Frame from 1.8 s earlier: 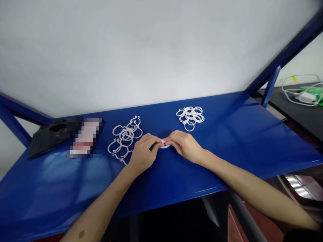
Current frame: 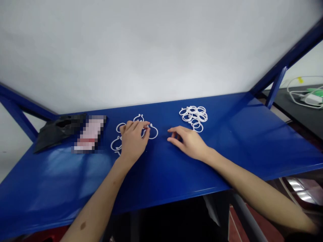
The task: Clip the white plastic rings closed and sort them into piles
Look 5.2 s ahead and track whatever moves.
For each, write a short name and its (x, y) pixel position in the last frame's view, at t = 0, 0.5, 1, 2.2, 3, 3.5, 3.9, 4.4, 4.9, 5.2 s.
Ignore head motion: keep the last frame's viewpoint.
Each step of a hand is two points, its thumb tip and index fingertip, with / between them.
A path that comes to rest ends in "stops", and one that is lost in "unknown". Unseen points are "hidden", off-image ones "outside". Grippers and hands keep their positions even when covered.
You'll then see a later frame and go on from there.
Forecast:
white plastic ring: (152, 132) (164, 139) (166, 141) (188, 123) stops
white plastic ring: hidden (139, 132) (139, 132) (143, 130) (165, 138) (164, 137) (181, 123) (200, 115) hidden hidden
white plastic ring: hidden hidden hidden hidden (134, 139) (134, 139) (138, 137) (141, 136) (142, 134) (147, 134)
left hand: (148, 128)/(150, 125) (161, 134)/(161, 135) (162, 138)/(164, 141) (147, 130)/(149, 122) (163, 134)/(164, 133) (163, 135)/(164, 135) (156, 130)/(157, 123) (144, 131)/(144, 128) (145, 132)/(149, 131) (149, 129)/(148, 130)
right hand: (169, 138)/(169, 132) (168, 139)/(164, 137) (170, 142)/(164, 144) (182, 124)/(180, 120) (168, 137)/(166, 135) (171, 138)/(163, 137) (186, 120)/(179, 118) (198, 114)/(195, 114) (180, 126)/(177, 124) (168, 141)/(166, 134)

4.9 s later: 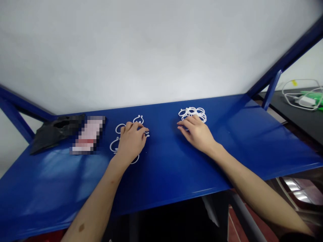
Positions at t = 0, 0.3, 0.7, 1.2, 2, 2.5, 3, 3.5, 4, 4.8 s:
white plastic ring: (142, 135) (147, 134) (164, 135) (166, 143) (190, 116) hidden hidden hidden hidden hidden
white plastic ring: (137, 127) (137, 127) (137, 127) (137, 127) (137, 128) (153, 127) (165, 134) (165, 137) (166, 141) (199, 118)
left hand: (145, 133)/(148, 132) (148, 130)/(148, 130) (159, 134)/(157, 135) (161, 140)/(163, 142) (140, 130)/(140, 126) (155, 134)/(156, 135) (165, 140)/(168, 141) (162, 134)/(164, 136) (161, 140)/(164, 145) (141, 129)/(141, 126)
right hand: (180, 127)/(177, 125) (168, 142)/(165, 135) (169, 139)/(166, 132) (170, 141)/(165, 142) (188, 113)/(186, 109) (172, 131)/(169, 125) (171, 134)/(169, 132) (170, 136)/(167, 133) (171, 143)/(165, 144) (197, 114)/(195, 115)

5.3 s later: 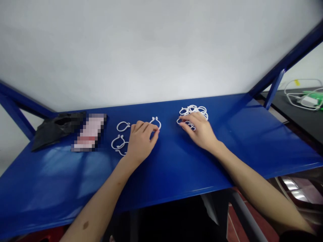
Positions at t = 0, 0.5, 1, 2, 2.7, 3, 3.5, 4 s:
white plastic ring: (155, 124) (164, 131) (166, 137) (203, 115) hidden hidden hidden hidden
white plastic ring: (123, 126) (123, 126) (123, 126) (125, 126) (166, 137) (167, 135) (166, 141) (191, 120)
left hand: (157, 130)/(157, 132) (168, 138)/(168, 140) (163, 133)/(166, 136) (131, 126)/(131, 122) (164, 135)/(164, 131) (162, 131)/(164, 131) (160, 136)/(164, 141) (145, 137)/(152, 132)
right hand: (181, 124)/(179, 119) (173, 134)/(169, 129) (172, 137)/(169, 135) (200, 110)/(200, 102) (172, 137)/(170, 131) (172, 136)/(170, 131) (172, 142)/(169, 143) (187, 116)/(184, 116)

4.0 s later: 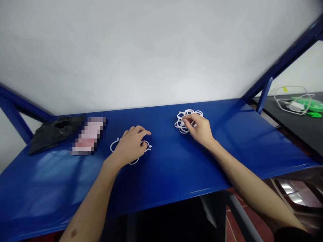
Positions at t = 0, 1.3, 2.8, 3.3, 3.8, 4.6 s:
white plastic ring: (144, 146) (166, 139) (204, 116) hidden hidden hidden
white plastic ring: (133, 159) (133, 159) (142, 150) (160, 141) (169, 137) (168, 140)
left hand: (144, 140)/(151, 135) (163, 137)/(162, 139) (145, 142)/(143, 144) (157, 136)/(156, 136) (164, 135)/(164, 135) (163, 136)/(164, 138)
right hand: (184, 120)/(182, 120) (170, 138)/(169, 135) (200, 110)/(199, 110) (167, 146)/(161, 139) (171, 135)/(170, 127) (169, 136)/(168, 136)

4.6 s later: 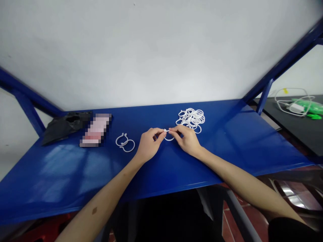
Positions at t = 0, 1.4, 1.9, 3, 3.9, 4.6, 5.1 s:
white plastic ring: (169, 135) (208, 115) (208, 124) (203, 124) stops
white plastic ring: (129, 146) (146, 138) (158, 140) (163, 137) (168, 135) (199, 113) (187, 113)
white plastic ring: (122, 140) (122, 140) (122, 140) (122, 140) (122, 140) (132, 137) (162, 139)
left hand: (165, 133)/(166, 135) (145, 134)/(143, 136) (154, 136)/(152, 139) (160, 132)/(159, 137) (162, 134)/(165, 133) (132, 132)/(134, 130) (159, 136)/(162, 136)
right hand: (170, 132)/(169, 133) (209, 111)/(207, 110) (207, 123)/(207, 125) (170, 142)/(163, 138) (171, 135)/(168, 135) (198, 110)/(197, 111) (184, 111)/(184, 112)

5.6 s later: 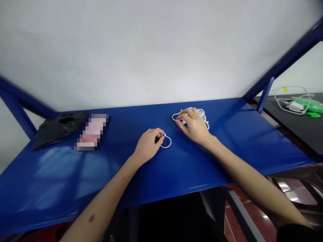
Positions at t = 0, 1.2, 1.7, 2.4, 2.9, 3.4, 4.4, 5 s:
white plastic ring: (166, 141) (172, 139) (211, 116) (207, 121) hidden hidden hidden hidden
left hand: (162, 137)/(164, 136) (168, 138)/(169, 140) (154, 129)/(152, 123) stops
right hand: (178, 121)/(176, 120) (173, 138)/(172, 142) (207, 112)/(206, 111) (205, 119)/(201, 117) (198, 115)/(196, 113) (172, 147)/(170, 142) (174, 138)/(171, 134) (181, 126)/(180, 127)

